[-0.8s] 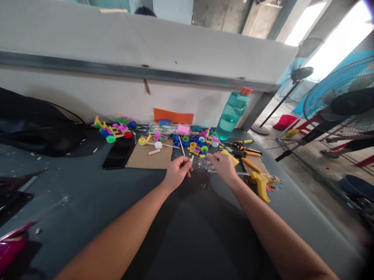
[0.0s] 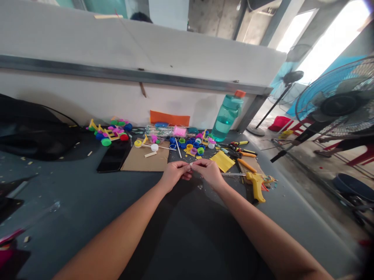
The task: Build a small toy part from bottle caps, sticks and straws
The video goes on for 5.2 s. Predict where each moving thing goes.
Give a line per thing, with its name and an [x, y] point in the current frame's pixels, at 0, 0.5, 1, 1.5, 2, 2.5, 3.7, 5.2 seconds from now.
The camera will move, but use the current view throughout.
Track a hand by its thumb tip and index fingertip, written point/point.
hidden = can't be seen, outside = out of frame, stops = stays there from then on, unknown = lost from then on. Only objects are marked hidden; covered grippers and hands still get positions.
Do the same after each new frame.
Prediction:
yellow hot glue gun: [255, 183] [255, 183] [255, 183] [255, 183] [255, 183] [255, 183] [263, 183] [214, 161]
short white straw piece: [191, 165] [193, 164] [192, 166] [193, 166] [193, 164] [192, 164] [183, 157] [195, 167]
left hand: [193, 167]/[192, 169] [192, 166]/[193, 171] [194, 168]/[192, 175] [195, 169]/[194, 174] [194, 167]/[193, 172] [193, 166]/[193, 173] [182, 161]/[184, 164] [194, 169]/[193, 177]
right hand: [192, 166]/[191, 167] [195, 161]/[195, 164] [193, 163]/[193, 165] [194, 163]/[194, 166] [195, 161]/[194, 164] [194, 162]/[193, 164] [260, 187]/[266, 192] [200, 168]/[203, 165]

